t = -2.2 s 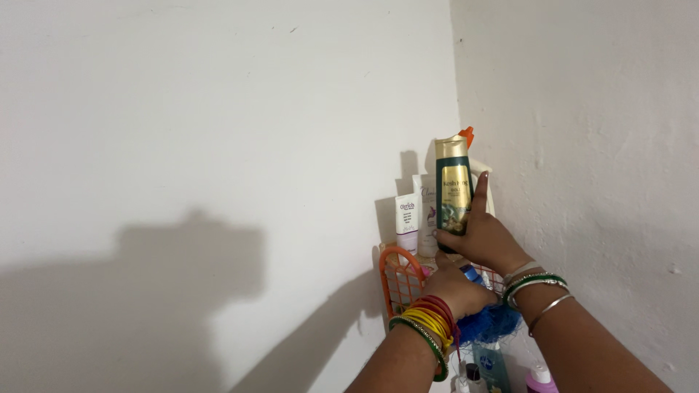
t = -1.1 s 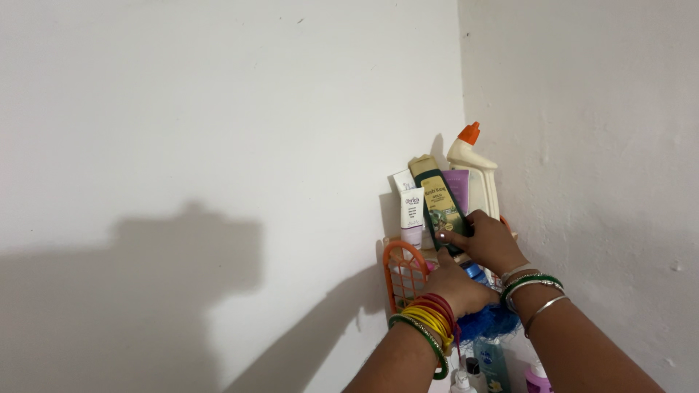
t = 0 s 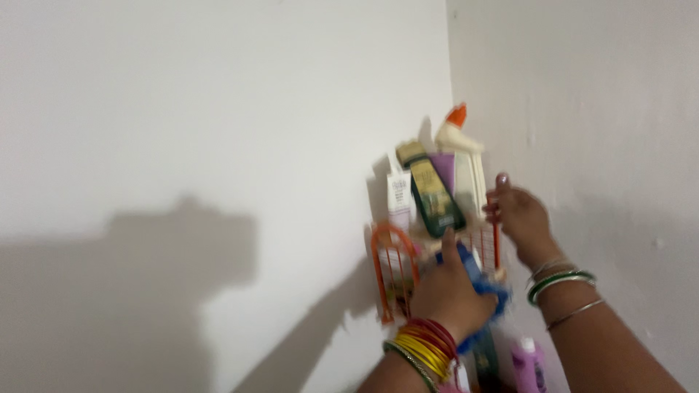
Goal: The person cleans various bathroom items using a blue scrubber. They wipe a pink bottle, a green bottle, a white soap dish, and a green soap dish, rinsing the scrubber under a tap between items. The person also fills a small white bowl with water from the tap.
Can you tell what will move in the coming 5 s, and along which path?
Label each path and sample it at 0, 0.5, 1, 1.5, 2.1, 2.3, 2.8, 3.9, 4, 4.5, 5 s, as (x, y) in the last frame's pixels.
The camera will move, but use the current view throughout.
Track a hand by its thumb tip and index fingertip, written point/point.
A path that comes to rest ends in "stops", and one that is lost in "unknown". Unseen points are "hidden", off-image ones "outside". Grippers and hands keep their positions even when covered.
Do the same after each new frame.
blue mesh scrubber: (481, 293) (446, 369) outside (441, 385) (412, 381) (417, 375) outside (511, 383) outside outside outside
pink soap box: hidden (466, 392) outside outside outside stops
white slotted soap dish: hidden hidden outside outside outside outside (509, 374) (562, 387) (571, 384) (595, 391) (588, 382)
left hand: (495, 298)/(444, 230) (447, 358)/(431, 345) outside/(412, 383) (447, 382)/(429, 373) (418, 377)/(400, 363) (426, 379)/(413, 362) outside (498, 356)/(475, 340) (543, 389)/(516, 360) outside/(546, 375) outside
right hand: (499, 174)/(487, 197) (551, 384)/(541, 392) outside/(494, 387) outside outside outside outside outside/(579, 386) outside outside outside

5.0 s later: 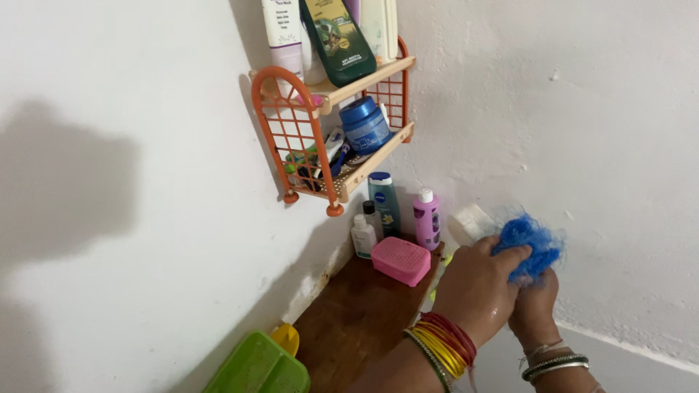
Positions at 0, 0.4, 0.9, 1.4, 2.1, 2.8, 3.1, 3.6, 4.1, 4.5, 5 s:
blue mesh scrubber: (526, 249) (502, 225) (430, 204) (550, 256) (552, 284) (498, 220) (493, 218) (491, 225) (480, 213) (477, 219) (460, 215)
white slotted soap dish: (476, 229) (494, 252) (493, 254) (576, 274) (596, 242) (569, 241) (563, 243) (552, 247) (540, 246) (534, 251) (528, 252)
left hand: (506, 276)/(514, 242) (486, 252)/(489, 221) (446, 226)/(435, 197) (544, 272)/(538, 247) (538, 297)/(542, 288) (511, 257)/(523, 227) (507, 257)/(514, 227) (503, 255)/(508, 242) (491, 237)/(495, 235) (497, 251)/(493, 253) (473, 240)/(474, 230)
right hand: (517, 250)/(510, 240) (480, 264)/(490, 245) (494, 269)/(505, 253) (578, 259)/(541, 262) (628, 249)/(594, 232) (590, 244)/(567, 231) (582, 244)/(559, 234) (569, 246)/(550, 244) (559, 243)/(542, 243) (550, 247)/(536, 248) (549, 249)/(532, 251)

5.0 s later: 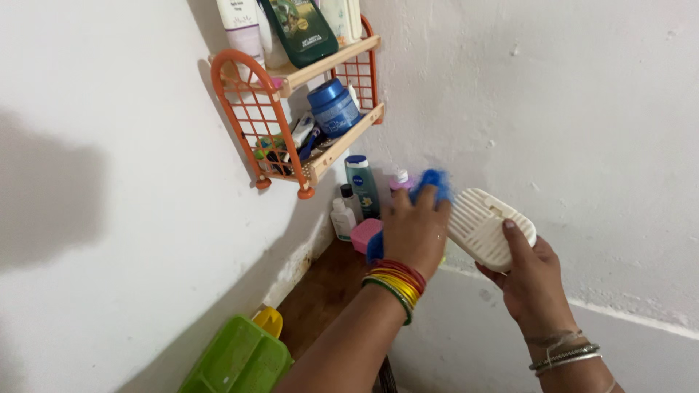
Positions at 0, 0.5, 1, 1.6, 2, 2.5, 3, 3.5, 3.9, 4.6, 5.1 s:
blue mesh scrubber: (426, 196) (445, 212) (418, 272) (343, 253) (350, 255) (319, 229) (224, 298) (302, 293) (307, 313) (305, 295) (210, 331)
white slotted soap dish: (491, 229) (487, 236) (466, 231) (381, 228) (385, 223) (381, 218) stops
green soap tray with pink soap: (237, 361) (237, 361) (237, 361) (237, 361) (237, 361) (237, 361) (265, 360) (371, 289) (340, 290) (335, 274) (330, 280)
yellow scrub brush: (268, 322) (268, 322) (268, 322) (268, 322) (268, 322) (268, 322) (268, 322) (268, 322) (268, 322) (268, 322) (262, 338)
left hand: (439, 220)/(439, 211) (455, 252)/(468, 221) (416, 290)/(420, 282) (357, 272)/(351, 252) (359, 265)/(354, 255) (323, 243)/(322, 233) (215, 275)/(211, 267) (324, 310)/(314, 299) (336, 345)/(320, 313) (325, 317)/(318, 299) (214, 323)/(214, 303)
right hand: (511, 226)/(497, 228) (505, 229)/(498, 230) (495, 222)/(492, 224) (384, 234)/(413, 221) (382, 253)/(410, 212) (356, 272)/(358, 250) (311, 320)/(300, 314) (416, 257)/(405, 266) (379, 267)/(400, 253) (358, 276)/(378, 253) (282, 332)/(254, 315)

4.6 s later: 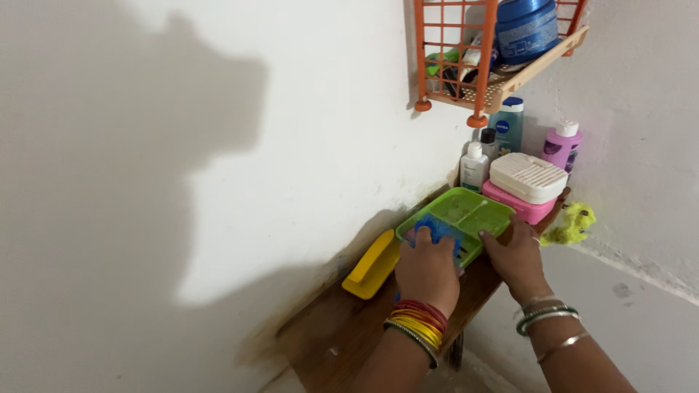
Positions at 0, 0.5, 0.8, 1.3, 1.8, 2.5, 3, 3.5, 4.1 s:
blue mesh scrubber: (434, 237) (351, 243) (321, 271) (376, 295) (314, 351) (383, 354) (443, 376) (408, 328) (509, 268)
green soap tray with pink soap: (454, 227) (457, 230) (457, 230) (457, 230) (457, 230) (457, 230) (457, 230) (445, 244) (421, 251)
yellow scrub brush: (371, 265) (378, 266) (373, 279) (403, 269) (391, 288) (383, 293) stops
left hand: (453, 264)/(447, 245) (357, 236)/(358, 218) (326, 262)/(325, 243) (390, 319)/(380, 294) (336, 381)/(327, 355) (393, 371)/(376, 335) outside/(433, 356) (421, 359)/(402, 315) (518, 301)/(513, 266)
right hand: (483, 235)/(511, 216) (401, 267)/(374, 244) (376, 273)/(358, 261) (405, 296)/(409, 267) (397, 306)/(405, 271) (424, 347)/(421, 321) (454, 297)/(453, 270) (441, 294)/(448, 276) (550, 254)/(565, 249)

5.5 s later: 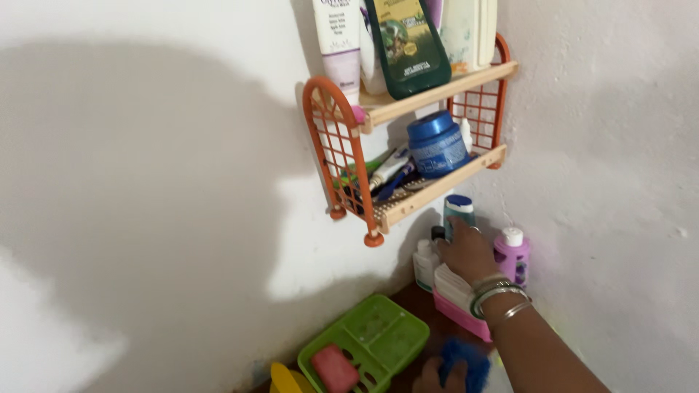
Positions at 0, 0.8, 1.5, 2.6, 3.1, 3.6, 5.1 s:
blue mesh scrubber: (463, 364) (433, 347) outside outside hidden outside hidden
clear bottle with black cap: (440, 247) (523, 337) outside outside outside outside outside
left hand: (462, 385)/(454, 357) (470, 375)/(445, 339) outside unknown
right hand: (440, 240)/(450, 220) (563, 294)/(530, 286) outside outside outside outside outside

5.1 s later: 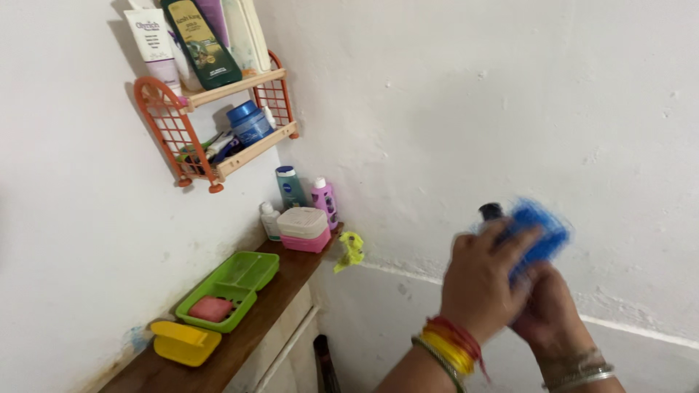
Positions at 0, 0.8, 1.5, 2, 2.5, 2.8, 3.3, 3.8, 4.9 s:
blue mesh scrubber: (532, 237) (560, 232) (469, 278) (425, 299) (427, 300) (422, 293) (419, 291) (432, 309) (405, 234)
clear bottle with black cap: (499, 238) (554, 296) (530, 290) (469, 268) (490, 262) (492, 275) (475, 276) (494, 281) (448, 292)
left hand: (541, 270)/(537, 231) (576, 270)/(574, 225) (473, 299)/(469, 257) (428, 270)/(427, 250) (425, 275)/(427, 253) (420, 264)/(421, 250) (412, 261)/(421, 252) (424, 271)/(427, 258) (401, 267)/(406, 233)
right hand: (527, 253)/(494, 243) (578, 270)/(545, 256) (540, 291)/(510, 273) (461, 255)/(440, 263) (477, 248)/(478, 242) (480, 249)/(477, 256) (458, 264)/(456, 270) (476, 259)/(468, 279) (431, 306)/(467, 268)

